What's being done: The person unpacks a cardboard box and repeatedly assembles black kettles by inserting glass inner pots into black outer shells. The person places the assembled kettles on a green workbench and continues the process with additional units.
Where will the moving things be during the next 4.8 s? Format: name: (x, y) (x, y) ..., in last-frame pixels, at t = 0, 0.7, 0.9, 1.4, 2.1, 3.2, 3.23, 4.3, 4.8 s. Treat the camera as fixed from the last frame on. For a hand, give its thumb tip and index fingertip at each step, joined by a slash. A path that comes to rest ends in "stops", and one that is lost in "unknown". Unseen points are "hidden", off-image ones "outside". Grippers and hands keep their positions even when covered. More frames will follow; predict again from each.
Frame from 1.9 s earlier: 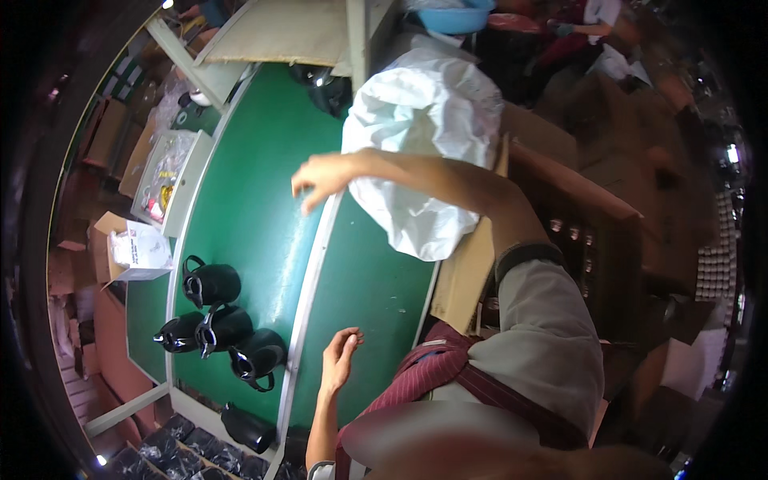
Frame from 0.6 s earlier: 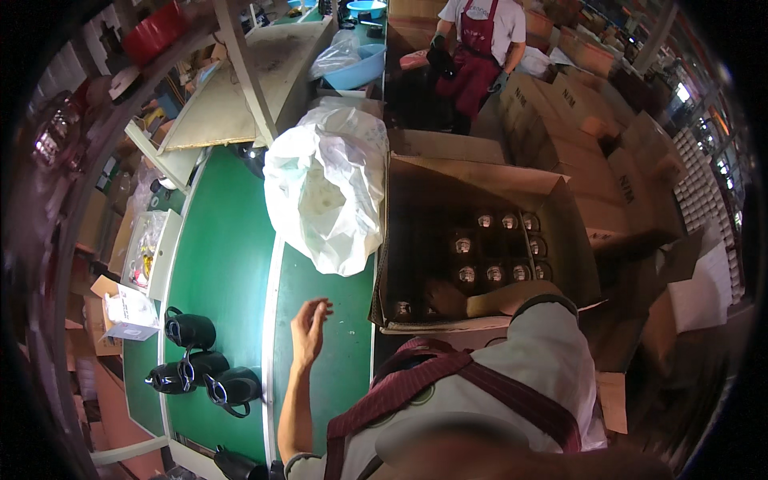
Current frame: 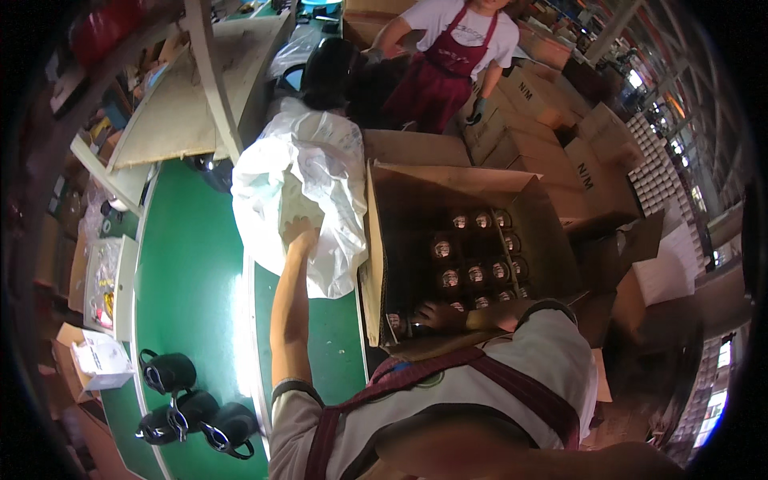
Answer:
black kettle shell: (330, 70) (330, 70) (295, 112) (250, 316) (292, 380) (292, 380) (292, 380) hidden (274, 359)
silvered glass inner pot: (422, 324) (454, 249) (440, 228) (451, 239) (442, 243) (399, 301) (398, 305) (292, 347) (307, 311)
white sealing ring: hidden hidden hidden hidden hidden (360, 307) (357, 311) (263, 358) (277, 327)
left hand: (315, 224)/(306, 221) (326, 180)/(305, 164) (305, 145)/(264, 122) (265, 350)/(219, 322) (275, 221)/(277, 222) (356, 311)/(348, 294) (357, 314)/(348, 294) (293, 391)/(267, 363) (293, 359)/(251, 372)
right hand: (426, 323)/(413, 317) (471, 259)/(473, 240) (466, 236)/(455, 226) (480, 247)/(465, 241) (477, 252)/(453, 238) (427, 304)/(418, 280) (429, 306)/(416, 284) (292, 316)/(273, 338) (329, 288)/(306, 287)

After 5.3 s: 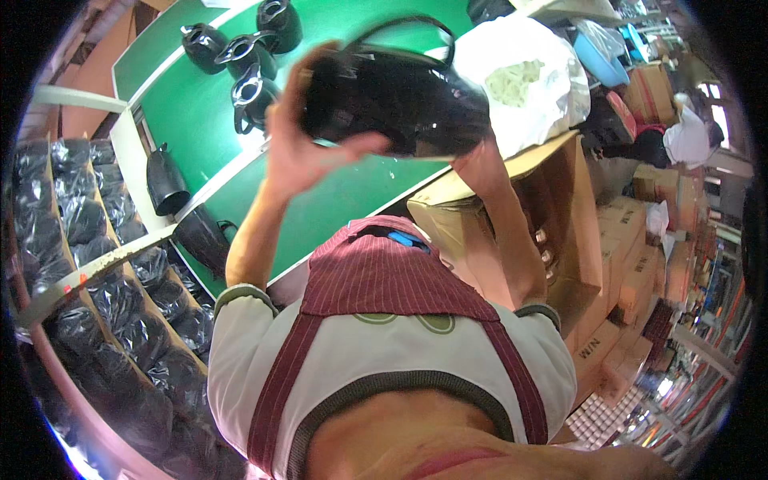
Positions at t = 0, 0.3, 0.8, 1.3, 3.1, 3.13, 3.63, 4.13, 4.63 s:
black kettle shell: (394, 103) (416, 124) (416, 68) outside outside outside hidden hidden hidden
silvered glass inner pot: hidden hidden hidden hidden (516, 228) (516, 229) (576, 201) (502, 140) (452, 44)
white sealing ring: (415, 108) (402, 119) hidden hidden hidden hidden hidden hidden hidden
white sealing ring: hidden hidden hidden hidden (503, 96) (507, 100) (507, 166) (435, 114) (408, 36)
left hand: (381, 140)/(330, 47) (393, 172)/(401, 56) (393, 84)/(362, 3) (339, 14)/(321, 7) (504, 92)/(502, 89) (504, 95)/(502, 92) (500, 146)/(505, 143) (436, 100)/(445, 83) (346, 17)/(331, 1)
right hand: (482, 113)/(452, 99) (447, 148)/(431, 128) (442, 114)/(452, 77) outside (499, 231)/(512, 227) (499, 232)/(513, 229) (561, 229)/(563, 226) (516, 170)/(504, 137) (483, 71)/(465, 66)

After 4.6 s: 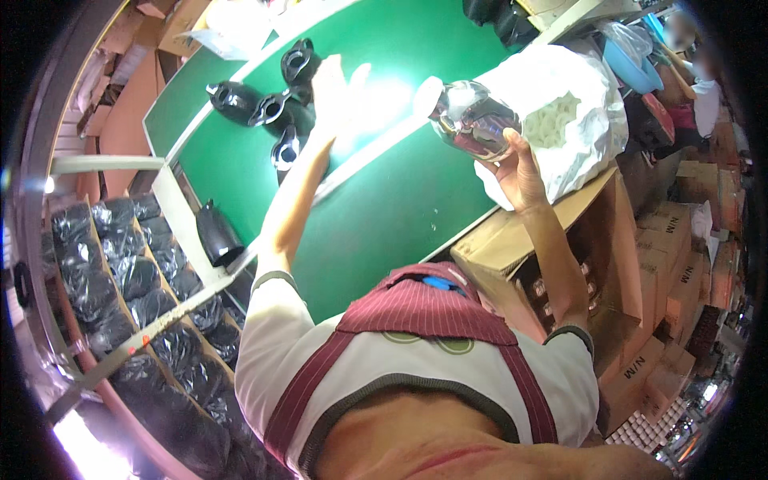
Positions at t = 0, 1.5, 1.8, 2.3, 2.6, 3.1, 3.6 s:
black kettle shell: (301, 70) (453, 55) (422, 20) (491, 14) (499, 18) (499, 18) hidden
left hand: (361, 75)/(342, 57) (433, 84)/(397, 52) (387, 36)/(375, 34) (389, 155)/(391, 154) (384, 173)/(386, 166) (502, 231)/(515, 224) (549, 231)/(546, 228)
right hand: (511, 132)/(493, 122) (509, 90)/(502, 70) (455, 56)/(459, 31) (480, 24)/(487, 19) (461, 25)/(470, 21) (584, 270)/(581, 279) (518, 272)/(518, 263)

